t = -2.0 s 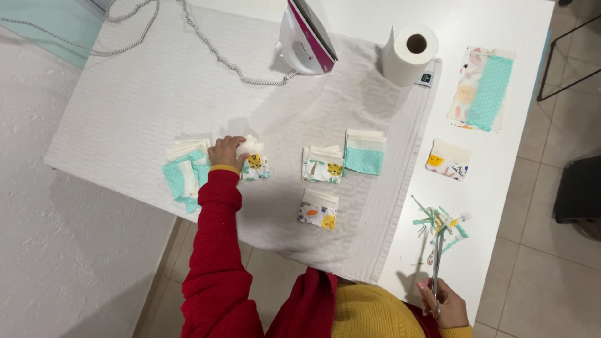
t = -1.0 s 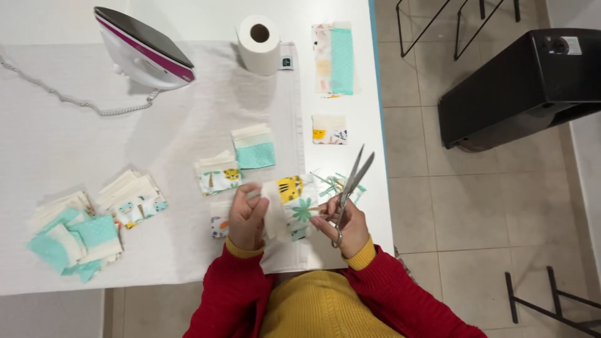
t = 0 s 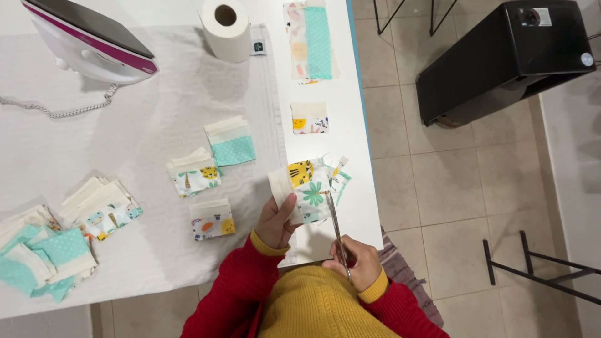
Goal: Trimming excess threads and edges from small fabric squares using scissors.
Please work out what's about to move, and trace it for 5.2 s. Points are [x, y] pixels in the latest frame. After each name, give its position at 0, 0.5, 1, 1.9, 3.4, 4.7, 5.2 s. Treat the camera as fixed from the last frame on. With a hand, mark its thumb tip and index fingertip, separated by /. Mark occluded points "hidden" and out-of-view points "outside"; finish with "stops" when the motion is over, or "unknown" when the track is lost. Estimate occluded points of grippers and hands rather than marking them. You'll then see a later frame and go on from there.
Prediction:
metal scissors: [338, 235] [338, 239] [338, 228] [337, 218] [342, 209] [329, 227] [330, 226]
tiger and palm print fabric square: [300, 192] [304, 197] [306, 200] [306, 205] [304, 206] [288, 191] [292, 192]
left hand: [290, 198]/[300, 190] [294, 202]/[303, 194] [296, 204]/[307, 199] [297, 210]/[305, 204] [300, 207]/[308, 195] [288, 208]/[288, 198] [292, 207]/[294, 195]
right hand: [322, 267]/[336, 258] [324, 270]/[336, 264] [322, 256]/[334, 254] [324, 245]/[333, 243] [327, 233]/[329, 228] [313, 261]/[323, 248] [315, 255]/[329, 250]

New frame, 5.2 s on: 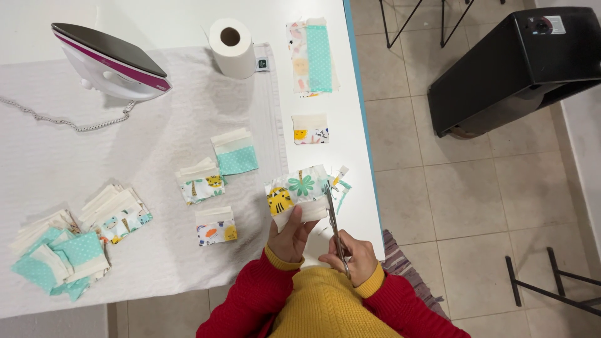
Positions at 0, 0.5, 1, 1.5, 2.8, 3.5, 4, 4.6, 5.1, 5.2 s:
metal scissors: [335, 228] [337, 230] [342, 223] [344, 223] [353, 218] [336, 217] [294, 199] [348, 184] [323, 244] [318, 242]
tiger and palm print fabric square: [297, 196] [299, 197] [307, 205] [310, 207] [197, 181] stops
giraffe print fabric square: [118, 214] [118, 214] [118, 214] [118, 214] [118, 214] [124, 194] [216, 217] [290, 226] [286, 194] [285, 195]
left hand: [296, 210]/[299, 199] [300, 210]/[300, 196] [306, 217]/[309, 203] [308, 217]/[315, 208] [184, 167]/[180, 159] [135, 191]/[124, 177] [223, 218]/[216, 211] [291, 216]/[294, 211] [268, 194]/[280, 180] [266, 196]/[278, 180]
right hand: [321, 258]/[335, 252] [325, 260]/[338, 258] [327, 252]/[336, 247] [328, 251]/[341, 252] [341, 237]/[343, 242] [321, 238]/[325, 241] [264, 228]/[278, 209] [319, 200]/[333, 196] [308, 275]/[312, 260] [302, 271]/[308, 253]

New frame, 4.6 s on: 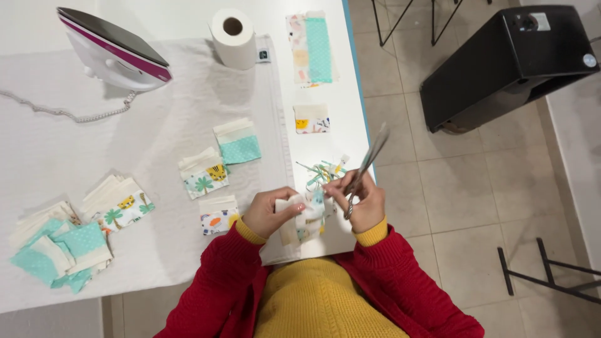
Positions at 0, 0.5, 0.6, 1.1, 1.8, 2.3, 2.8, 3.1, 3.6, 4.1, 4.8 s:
metal scissors: [360, 175] [332, 235] [328, 233] [325, 222] [333, 220] [335, 218] [340, 211] [339, 213] [341, 210] [354, 200] [342, 235]
giraffe print fabric square: [302, 216] [298, 185] [297, 186] [295, 187] [304, 186] [308, 185] [312, 190] [312, 190] [313, 194] [311, 208] [306, 203]
left hand: [302, 207]/[304, 203] [279, 185]/[290, 172] [278, 187]/[288, 172] [272, 190]/[283, 170] [280, 185]/[292, 164] [284, 185]/[296, 165] [288, 189]/[303, 170] [286, 189]/[299, 168] [290, 191]/[304, 178] [311, 205]/[318, 196] [303, 198]/[309, 192]
right hand: [330, 191]/[344, 187] [319, 265]/[322, 251] [313, 261]/[318, 244] [307, 254]/[321, 243] [317, 246]/[328, 245] [319, 244]/[331, 246] [322, 234]/[331, 235] [320, 235]/[331, 238] [326, 236]/[335, 238] [334, 221]/[337, 224] [334, 276]/[340, 258]

